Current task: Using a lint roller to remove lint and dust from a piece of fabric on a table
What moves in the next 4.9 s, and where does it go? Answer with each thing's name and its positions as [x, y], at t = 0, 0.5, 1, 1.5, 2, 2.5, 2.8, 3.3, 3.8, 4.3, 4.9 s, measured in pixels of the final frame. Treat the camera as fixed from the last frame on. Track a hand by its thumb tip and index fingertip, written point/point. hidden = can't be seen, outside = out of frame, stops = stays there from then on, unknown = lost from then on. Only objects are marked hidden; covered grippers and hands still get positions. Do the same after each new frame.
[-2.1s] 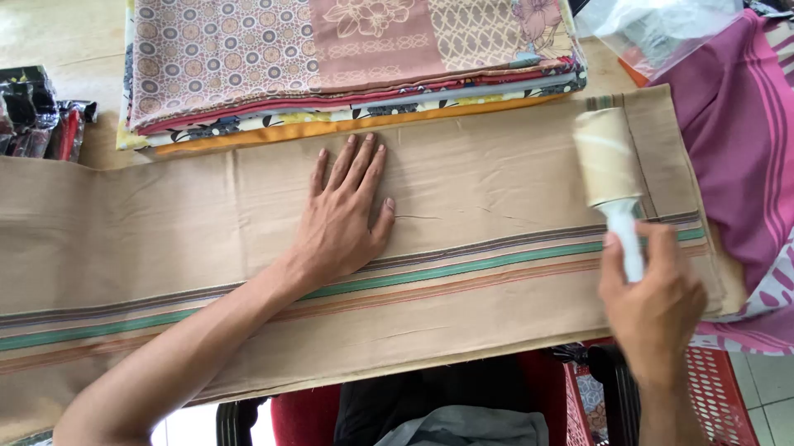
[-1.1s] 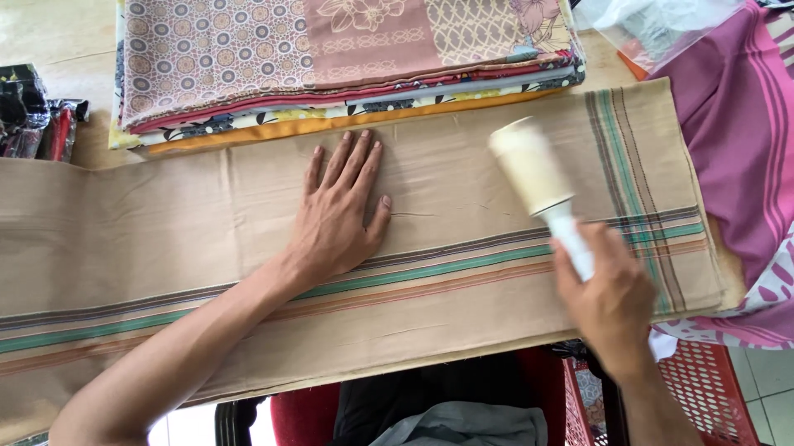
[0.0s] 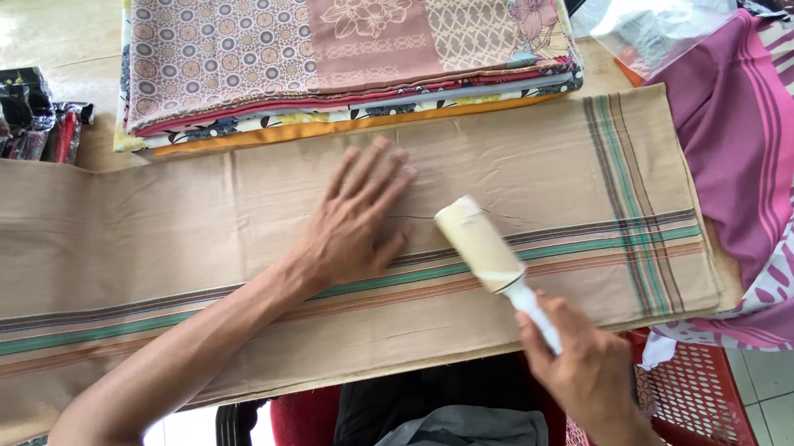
lint roller with white handle: [498, 269] [563, 254] [646, 243] [688, 252] [649, 260] [580, 290] [615, 281] [680, 275] [678, 295] [632, 304] [665, 290]
left hand: [413, 229]/[418, 168] [422, 241]/[428, 176] [421, 244]/[431, 183] [431, 261]/[455, 207] [446, 303]/[456, 207] [446, 303]/[455, 210] [445, 294]/[462, 225] [454, 341]/[461, 223] [451, 354]/[476, 239] [452, 352]/[476, 239] [453, 346]/[474, 237]
right hand: [521, 324]/[535, 307] [576, 314]/[605, 309] [645, 293]/[673, 297] [679, 297]/[707, 304] [647, 311]/[676, 314] [591, 348]/[617, 333] [616, 340]/[648, 327] [670, 320]/[696, 328] [670, 342]/[697, 342] [637, 358]/[668, 349] [662, 342]/[693, 343]

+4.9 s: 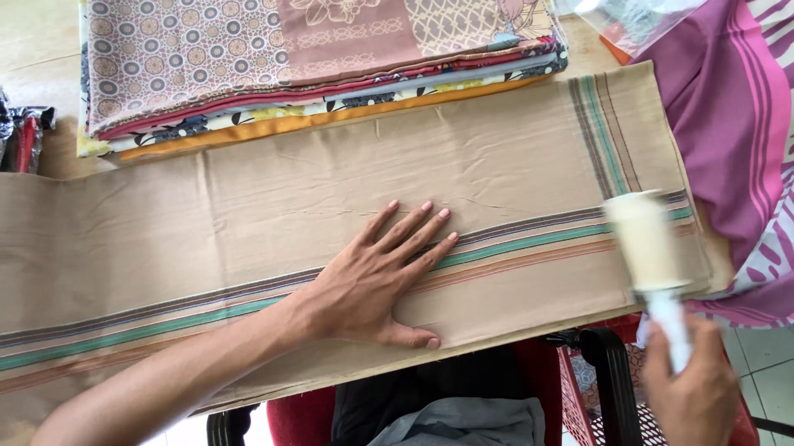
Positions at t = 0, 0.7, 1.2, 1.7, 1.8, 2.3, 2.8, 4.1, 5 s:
lint roller with white handle: [655, 276] [687, 270] [684, 266] [616, 273] [676, 262] [630, 270] [560, 289] [596, 167] [497, 204]
left hand: [441, 348]/[458, 235] [441, 347]/[460, 235] [440, 347]/[459, 235] [439, 345]/[453, 228] [440, 346]/[452, 228] [440, 347]/[452, 227] [442, 340]/[451, 225] [423, 206]/[415, 144] [405, 191]/[400, 133]
right hand: [653, 328]/[683, 328] [676, 316]/[706, 314] [674, 311]/[701, 312] [625, 327]/[650, 312] [668, 308]/[695, 309] [639, 324]/[667, 306] [582, 350]/[598, 317] [604, 225]/[619, 207] [531, 253]/[533, 231]

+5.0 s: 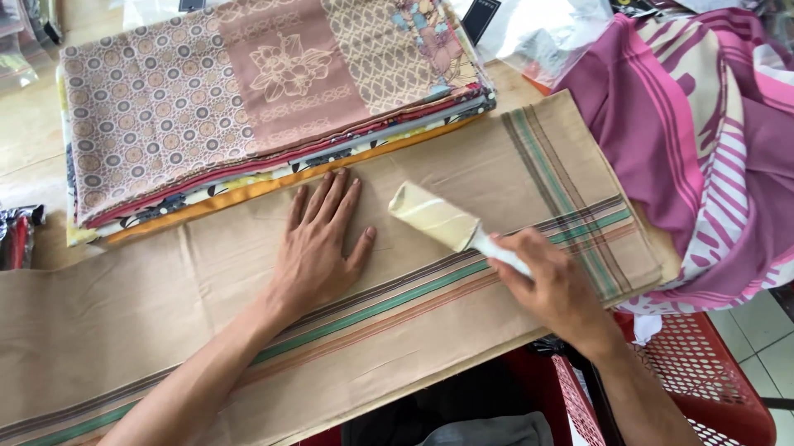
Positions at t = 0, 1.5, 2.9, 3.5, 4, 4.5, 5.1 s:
lint roller with white handle: [460, 232] [539, 175] [454, 257] [367, 236] [366, 219] [540, 145] [361, 248]
left hand: [374, 234]/[361, 183] [367, 232]/[358, 179] [367, 231]/[358, 179] [304, 225]/[303, 198] [273, 223]/[268, 210] [273, 220]/[267, 209] [312, 250]/[302, 194]
right hand: [499, 272]/[496, 252] [548, 220]/[561, 201] [494, 298]/[486, 270] [399, 286]/[395, 259] [387, 263]/[389, 243] [542, 187]/[556, 173] [383, 294]/[385, 272]

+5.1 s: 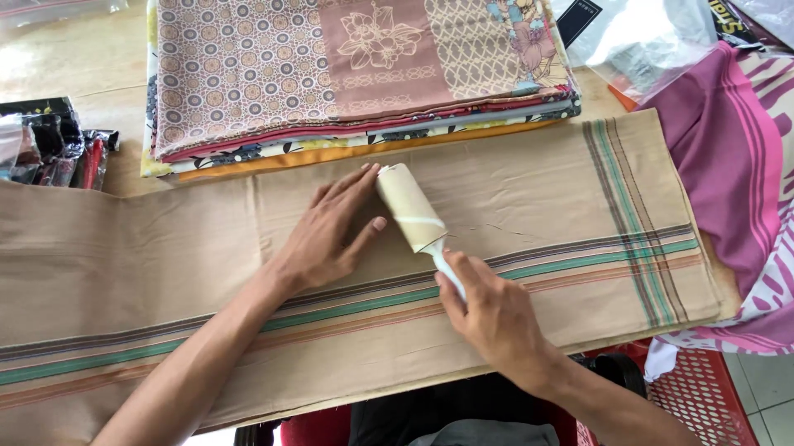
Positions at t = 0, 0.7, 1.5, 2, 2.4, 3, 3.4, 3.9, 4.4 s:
lint roller with white handle: [424, 232] [495, 232] [467, 258] [500, 247] [621, 208] [605, 207] [513, 231] [512, 237] [554, 211]
left hand: [384, 223]/[380, 167] [386, 220]/[378, 168] [380, 218]/[374, 166] [380, 218]/[373, 167] [391, 230]/[386, 176] [402, 251]/[402, 187] stops
right hand: [439, 280]/[445, 260] [520, 283]/[531, 253] [493, 314]/[495, 279] [521, 311]/[539, 288] [608, 255]/[625, 243] [612, 251]/[628, 241] [538, 281]/[550, 253] [542, 287]/[551, 257] [570, 264]/[585, 239]

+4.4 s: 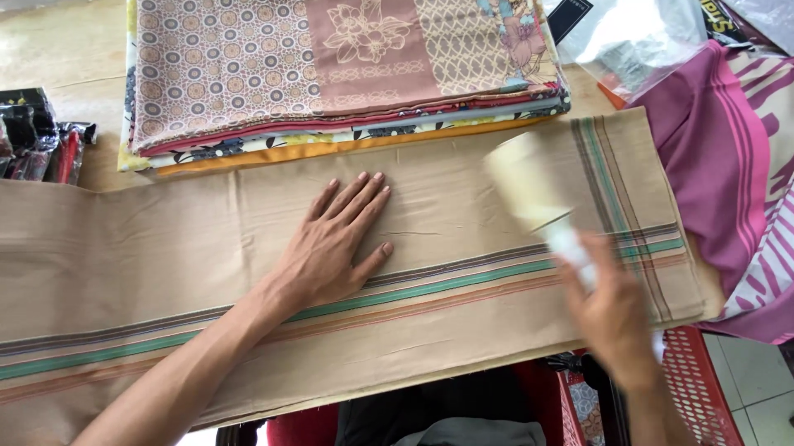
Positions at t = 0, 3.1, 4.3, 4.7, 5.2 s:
lint roller with white handle: [545, 211] [585, 196] [594, 183] [610, 179] [611, 183]
left hand: [390, 246]/[390, 185] outside [424, 214]/[427, 164] [429, 209]/[427, 157] [429, 209]/[426, 158]
right hand: [559, 264]/[575, 239] [586, 244]/[604, 238] [590, 233]/[608, 213] [608, 223]/[627, 208] [611, 227]/[627, 212]

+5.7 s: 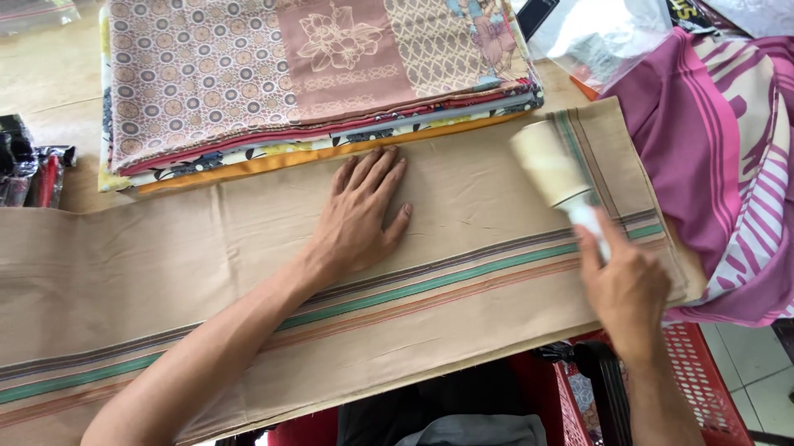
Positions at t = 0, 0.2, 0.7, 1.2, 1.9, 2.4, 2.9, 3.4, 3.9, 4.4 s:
lint roller with white handle: [563, 188] [566, 184] [529, 201] [576, 186] [512, 310] [518, 329] [523, 346] [544, 341] [578, 320] [628, 294]
left hand: [410, 208]/[405, 159] [410, 207]/[405, 159] [408, 211]/[405, 161] [409, 209]/[404, 159] [443, 263]/[450, 200] [452, 319]/[460, 221] [458, 361]/[469, 240] stops
right hand: [581, 233]/[597, 209] [578, 232]/[594, 206] [546, 251]/[557, 226] [581, 240]/[602, 211] [545, 355]/[557, 314] [553, 372]/[563, 337] [561, 384]/[566, 350] [566, 386]/[583, 353] [588, 375]/[608, 350] [622, 349]/[647, 325]

